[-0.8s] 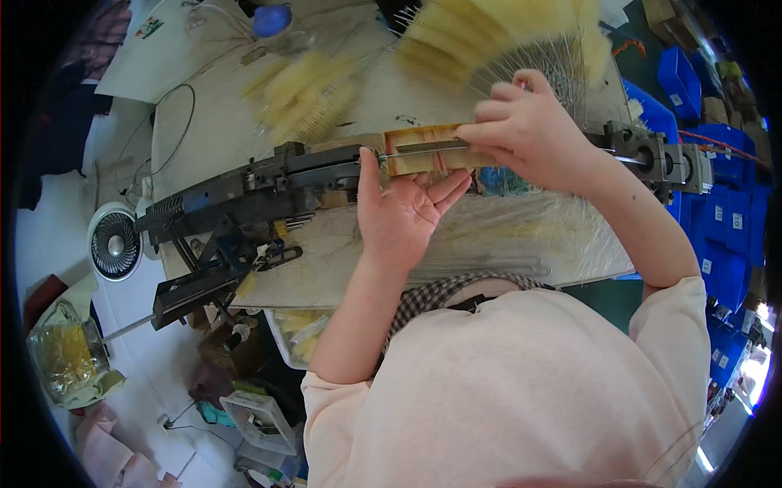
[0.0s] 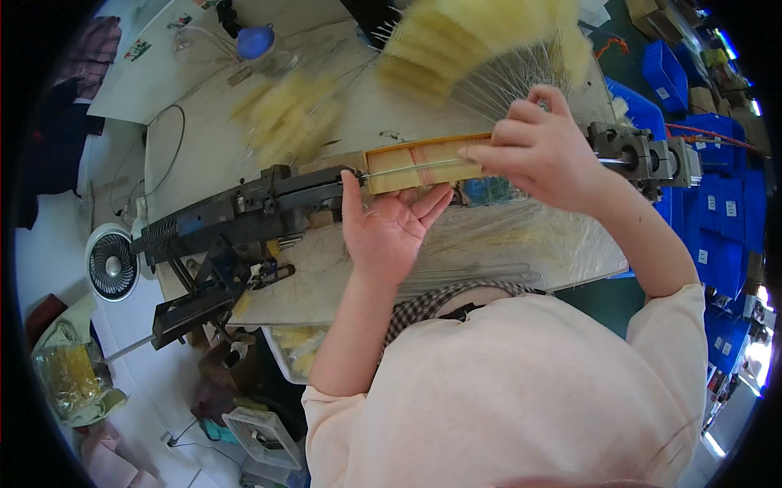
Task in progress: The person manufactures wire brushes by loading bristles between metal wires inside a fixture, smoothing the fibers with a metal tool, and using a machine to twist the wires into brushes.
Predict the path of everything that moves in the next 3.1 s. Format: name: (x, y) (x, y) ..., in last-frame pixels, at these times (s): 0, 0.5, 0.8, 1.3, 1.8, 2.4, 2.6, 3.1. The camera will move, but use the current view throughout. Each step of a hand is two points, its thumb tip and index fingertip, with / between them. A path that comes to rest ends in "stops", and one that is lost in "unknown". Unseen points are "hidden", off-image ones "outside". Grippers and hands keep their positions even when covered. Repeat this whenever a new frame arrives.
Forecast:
flat metal smoothing tool: (450, 154) (423, 166) (442, 148) (458, 153) (448, 167) (412, 158) (419, 158) (472, 152)
right hand: (500, 169)/(482, 164) (472, 166)/(456, 158) (497, 153)/(485, 145) (507, 153)/(492, 145) (495, 173)/(468, 165) (464, 159)/(448, 148) (468, 155)/(455, 147) (516, 155)/(507, 147)

